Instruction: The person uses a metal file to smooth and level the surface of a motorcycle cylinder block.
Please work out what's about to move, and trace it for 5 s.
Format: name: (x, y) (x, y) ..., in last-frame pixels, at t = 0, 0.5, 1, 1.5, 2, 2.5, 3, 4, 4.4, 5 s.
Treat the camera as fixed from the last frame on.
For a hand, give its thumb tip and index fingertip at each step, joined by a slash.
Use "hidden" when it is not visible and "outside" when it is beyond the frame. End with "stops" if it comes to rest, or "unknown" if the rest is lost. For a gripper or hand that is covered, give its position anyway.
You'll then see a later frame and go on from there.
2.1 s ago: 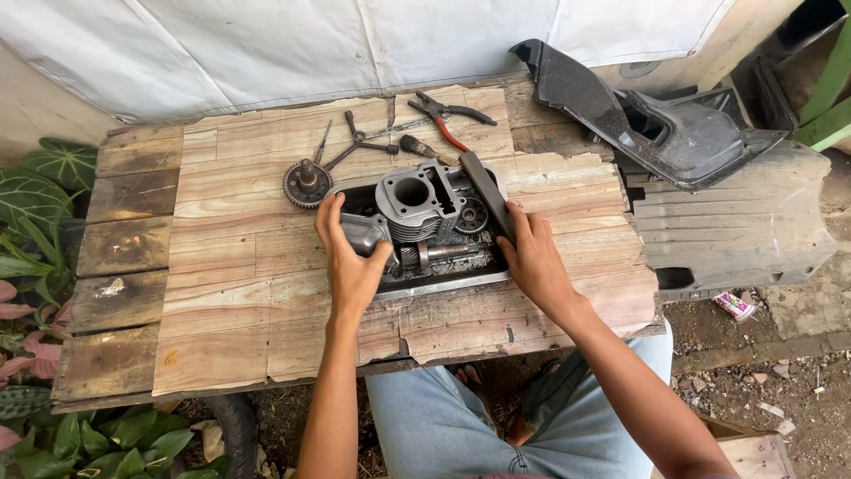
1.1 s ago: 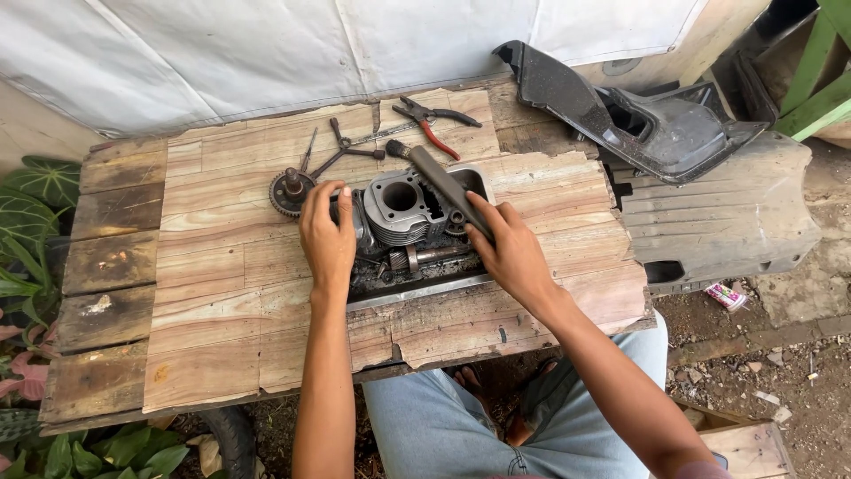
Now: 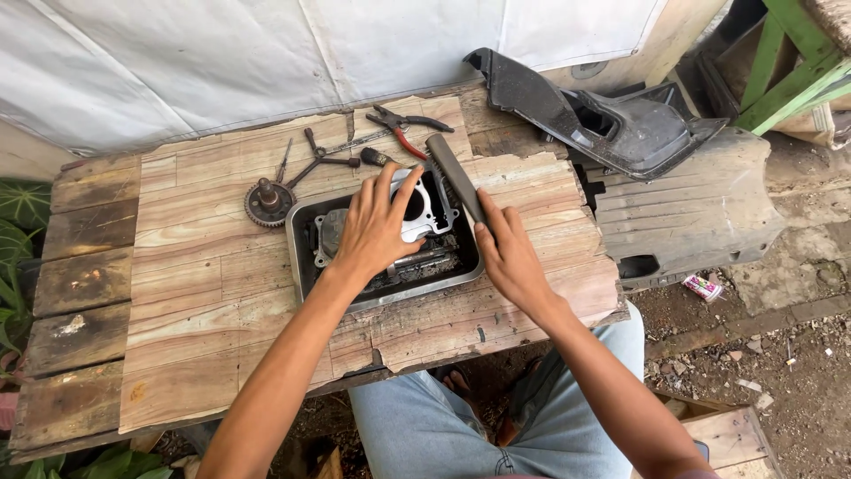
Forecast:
flat grey file-like brush: (457, 180) (436, 208) (410, 226) (405, 243) (396, 248) (392, 255) (398, 255) (399, 244) (427, 216) (443, 218)
finned cylinder block: (418, 208) (404, 224) (408, 226) (407, 225) (405, 225) (404, 224) (403, 222) (403, 228) (416, 233) (426, 215)
left hand: (422, 250)/(415, 167) (421, 263)/(385, 191) (411, 267)/(351, 209) (411, 266)/(342, 214) (414, 265)/(334, 217) (420, 262)/(334, 213) (415, 260)/(332, 211) (408, 266)/(331, 216) (426, 272)/(350, 219) (436, 256)/(362, 203)
right hand: (479, 229)/(482, 196) (455, 259)/(462, 213) (429, 266)/(436, 227) (427, 282)/(434, 243) (421, 289)/(426, 252) (413, 299)/(421, 253) (421, 292)/(423, 248) (437, 271)/(422, 226) (463, 246)/(451, 203) (479, 244)/(462, 202)

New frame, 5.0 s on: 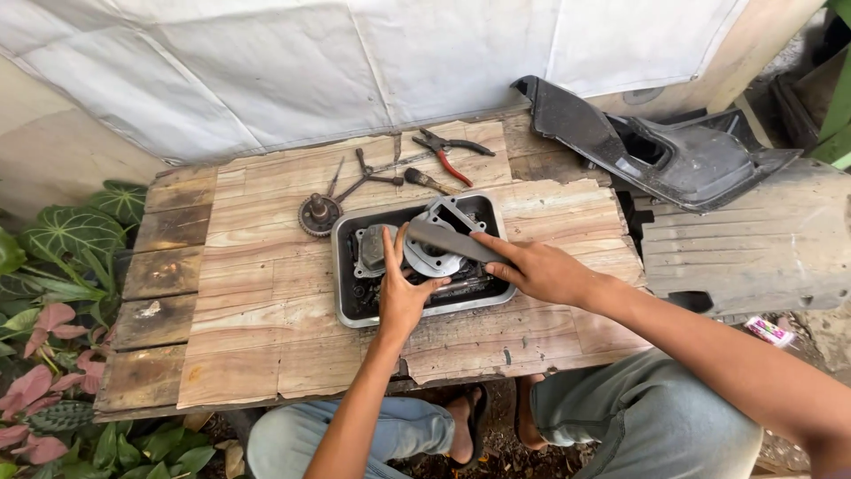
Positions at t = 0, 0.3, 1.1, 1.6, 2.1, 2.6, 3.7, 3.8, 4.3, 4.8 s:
flat grey file-like brush: (455, 243) (464, 228) (422, 256) (429, 224) (450, 243) (457, 257) (460, 227) (463, 228) (460, 225) (439, 241)
finned cylinder block: (440, 239) (440, 242) (430, 239) (421, 236) (424, 230) (431, 230) (426, 225) (427, 226) (423, 233) (428, 225)
left hand: (448, 279)/(381, 225) (448, 282)/(388, 226) (437, 279)/(381, 227) (435, 277)/(372, 223) (414, 269)/(376, 201) (436, 283)/(391, 211) (422, 251)/(380, 185) (441, 255)/(385, 190) (428, 270)/(387, 183) (444, 264)/(385, 212)
right hand: (488, 271)/(474, 228) (491, 260)/(485, 219) (453, 289)/(444, 246) (456, 256)/(451, 215) (479, 261)/(468, 235) (486, 273)/(475, 249) (481, 258)/(475, 218) (485, 257)/(476, 221) (473, 261)/(477, 223) (460, 273)/(456, 235)

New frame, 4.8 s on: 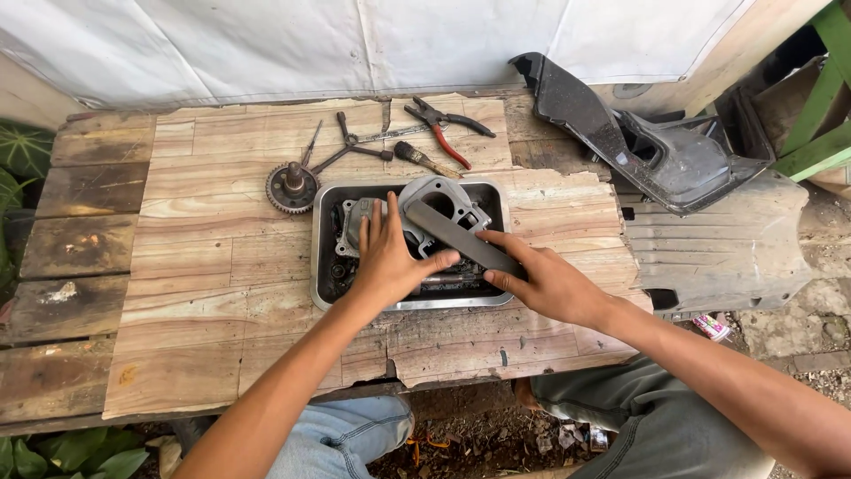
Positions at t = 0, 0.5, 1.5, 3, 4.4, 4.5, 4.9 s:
flat grey file-like brush: (461, 239) (484, 214) (482, 220) (419, 207) (452, 168) (459, 177) (470, 188)
left hand: (455, 263)/(388, 197) (445, 274)/(397, 187) (437, 268)/(392, 186) (431, 266)/(391, 202) stops
right hand: (486, 279)/(480, 233) (503, 249)/(506, 207) (503, 259)/(499, 215) (446, 239)/(437, 194) (476, 197)/(468, 160) (483, 206)/(468, 169) (492, 217)/(483, 175)

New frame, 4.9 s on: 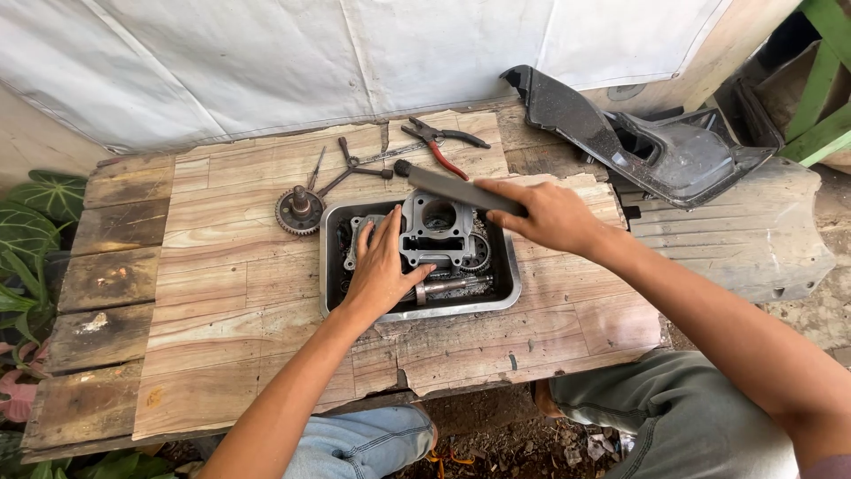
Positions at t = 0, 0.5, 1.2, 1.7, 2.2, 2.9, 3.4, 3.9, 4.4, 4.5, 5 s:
flat grey file-like brush: (465, 193) (476, 206) (456, 215) (473, 195) (469, 203) (452, 222) (458, 203) (453, 224) (462, 209) (462, 214) (453, 221)
left hand: (436, 271)/(394, 207) (433, 268)/(431, 224) (432, 267)/(430, 226) (430, 267)/(430, 225) (430, 270)/(393, 203) (430, 271)/(394, 208) (425, 267)/(393, 217) (422, 263)/(392, 214) (422, 268)/(405, 214) (422, 271)/(406, 215) (436, 284)/(426, 266)
right hand: (488, 219)/(478, 180) (499, 224)/(484, 197) (492, 229)/(468, 202) (497, 228)/(486, 196) (494, 230)/(485, 202) (479, 247)/(468, 213) (482, 232)/(477, 196) (482, 251)/(467, 223) (487, 237)/(479, 203) (488, 243)/(480, 212) (481, 249)/(474, 215)

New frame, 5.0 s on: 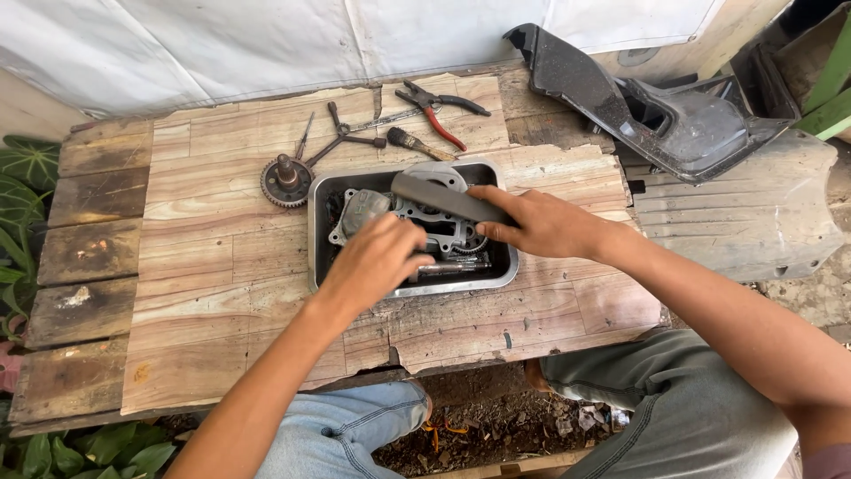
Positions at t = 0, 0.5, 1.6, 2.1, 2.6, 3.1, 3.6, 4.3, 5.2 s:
flat grey file-like brush: (448, 200) (447, 209) (457, 186) (448, 203) (453, 200) (463, 180) (462, 194) (464, 184) (489, 190)
finned cylinder block: (429, 212) (429, 212) (429, 212) (429, 212) (429, 212) (432, 217) (441, 240) (439, 237) (436, 220)
steel gear shaft: (441, 267) (439, 270) (314, 193) (337, 176) (342, 171) (368, 178) stops
rectangular metal tray: (411, 230) (411, 230) (411, 230) (411, 230) (411, 230) (411, 230) (418, 247) stops
left hand: (430, 265)/(420, 246) (404, 284)/(417, 265) (324, 214)/(312, 204) (340, 193)/(330, 184) (366, 197)/(342, 176) (434, 261)/(427, 219) (433, 289)/(434, 249) (405, 281)/(426, 210) (445, 241)/(422, 204)
right hand: (478, 230)/(471, 194) (477, 238)/(465, 199) (483, 216)/(475, 175) (475, 232)/(467, 193) (480, 231)/(475, 192) (487, 212)/(488, 190) (487, 224)/(491, 204) (498, 216)/(501, 206) (501, 230)/(500, 225)

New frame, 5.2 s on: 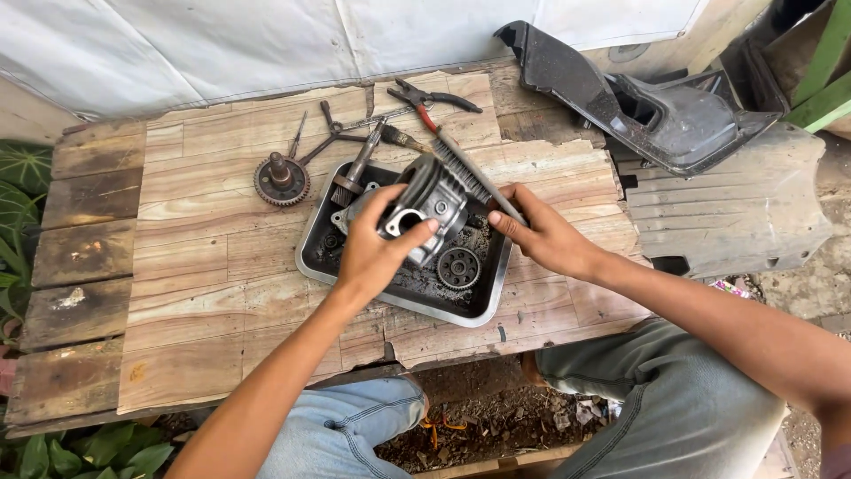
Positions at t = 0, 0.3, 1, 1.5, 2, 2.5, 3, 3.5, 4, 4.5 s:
flat grey file-like brush: (479, 178) (480, 165) (471, 189) (469, 192) (466, 219) (474, 198) (477, 210) (447, 231) (445, 232) (481, 196)
finned cylinder block: (425, 208) (441, 220) (434, 224) (433, 220) (441, 220) (434, 217) (435, 217) (432, 215) (428, 215) (424, 220)
left hand: (435, 229)/(412, 193) (434, 233)/(423, 203) (427, 284)/(410, 181) (453, 261)/(402, 180) (456, 257)/(407, 191) (438, 251)/(404, 177) (419, 251)/(412, 188) (420, 253)/(413, 190) (413, 250)/(413, 189) (420, 274)/(380, 175)
right hand: (491, 218)/(490, 213) (493, 206)/(490, 205) (490, 229)/(488, 209) (496, 239)/(485, 191) (500, 252)/(483, 205) (505, 234)/(488, 193) (518, 228)/(500, 194) (483, 197)/(441, 202) (489, 199)/(448, 201) (520, 192)/(497, 171)

